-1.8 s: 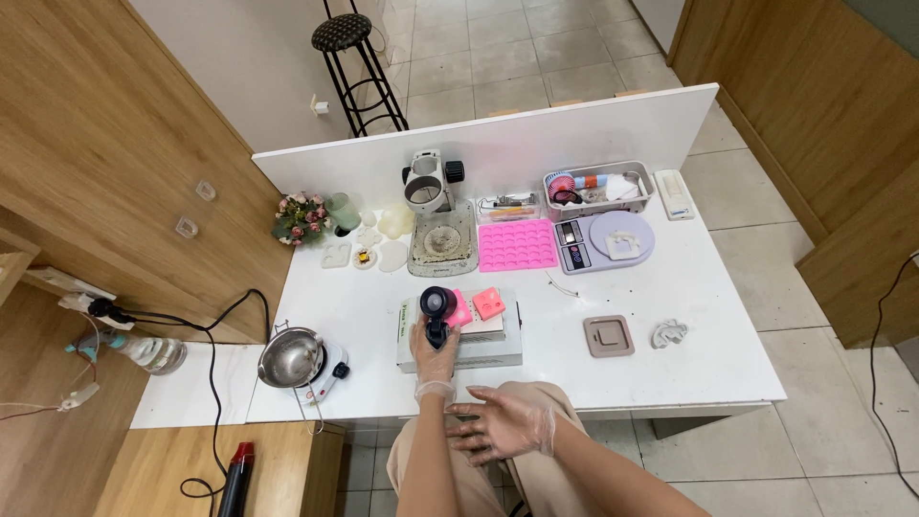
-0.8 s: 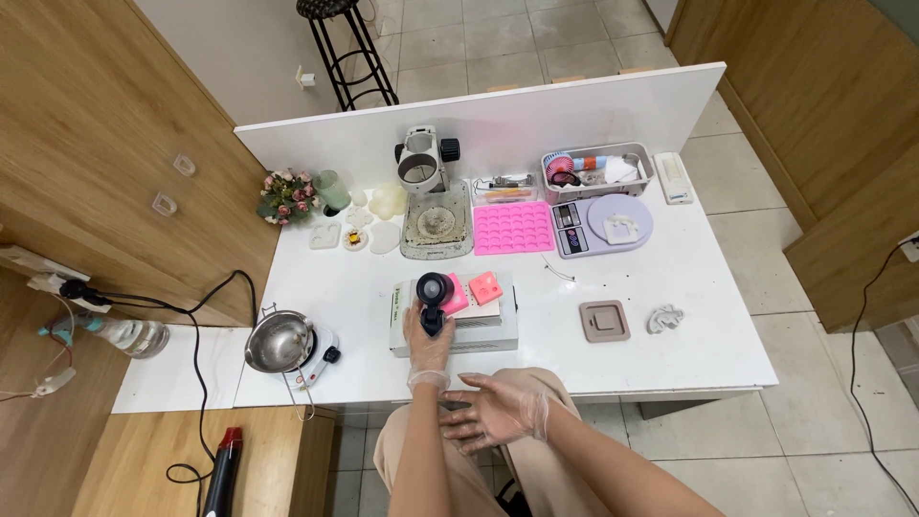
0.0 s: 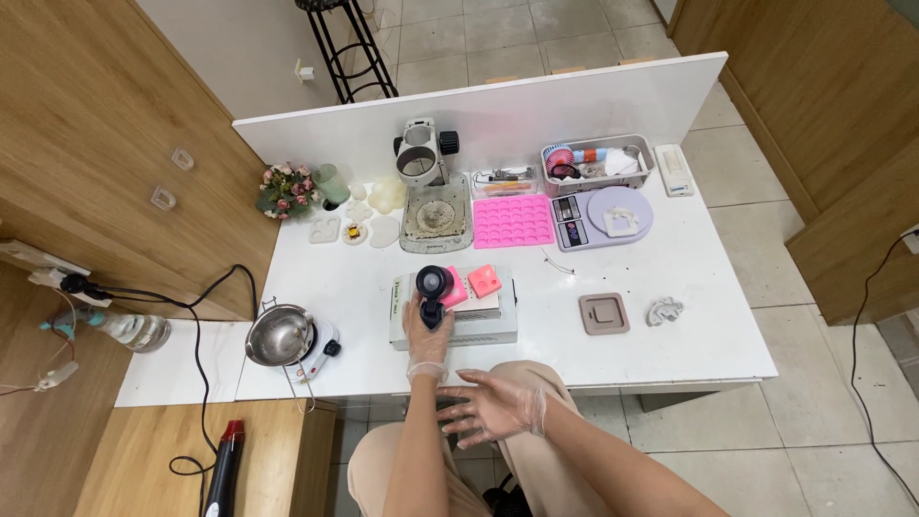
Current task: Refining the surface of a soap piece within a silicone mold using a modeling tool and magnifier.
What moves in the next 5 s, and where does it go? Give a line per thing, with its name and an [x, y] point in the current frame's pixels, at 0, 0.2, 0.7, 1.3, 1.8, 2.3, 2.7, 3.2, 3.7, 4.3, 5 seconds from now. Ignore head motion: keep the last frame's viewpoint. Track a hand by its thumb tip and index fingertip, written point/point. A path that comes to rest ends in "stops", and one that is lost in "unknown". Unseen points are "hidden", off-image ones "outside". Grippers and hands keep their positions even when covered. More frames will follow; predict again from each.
black handheld magnifier: [432, 293] [439, 294] [427, 310] [477, 308] [470, 313] [467, 316] [473, 317] [472, 331] stops
left hand: [451, 315]/[419, 289] [461, 313]/[422, 287] [458, 322]/[443, 324] [473, 333]/[470, 336] [473, 337]/[415, 298] [466, 321]/[415, 286] [470, 327]/[411, 283] [450, 331]/[420, 279] [457, 319]/[416, 277] [448, 342]/[419, 278] [459, 331]/[419, 279]
right hand: [461, 373]/[435, 396] [466, 366]/[439, 390] [463, 380]/[467, 342] [475, 359]/[470, 336] [468, 359]/[471, 339] [468, 359]/[470, 332] [470, 358]/[477, 336] [463, 369]/[473, 347] stops

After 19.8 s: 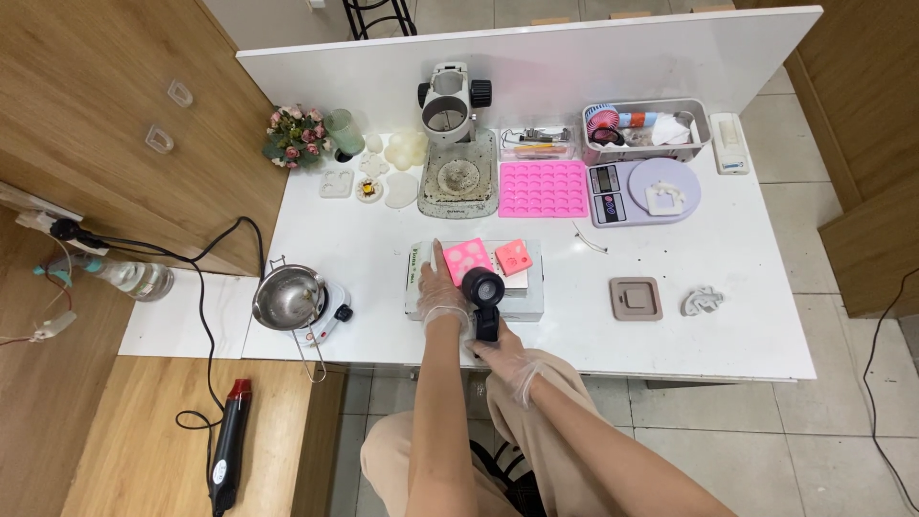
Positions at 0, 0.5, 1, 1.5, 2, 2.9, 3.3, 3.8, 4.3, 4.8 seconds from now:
black handheld magnifier: [484, 302] [484, 299] [480, 300] [479, 296] [477, 301] [459, 319] [482, 286] [488, 276] [501, 286] [509, 291]
left hand: [474, 301]/[431, 239] [473, 301]/[432, 238] [471, 302]/[429, 239] [469, 301]/[430, 238] [471, 303]/[429, 242] [473, 376]/[465, 352] [476, 324]/[484, 310] [509, 314]/[481, 296] [518, 314]/[496, 298] [522, 308]/[500, 307]
right hand: [468, 343]/[483, 316] [466, 340]/[481, 315] [466, 341]/[481, 315] [465, 341]/[477, 320] [471, 348]/[481, 323] [472, 362]/[480, 338] [481, 328]/[497, 307] [477, 312]/[489, 303] [475, 318]/[484, 313] [524, 303]/[500, 310]

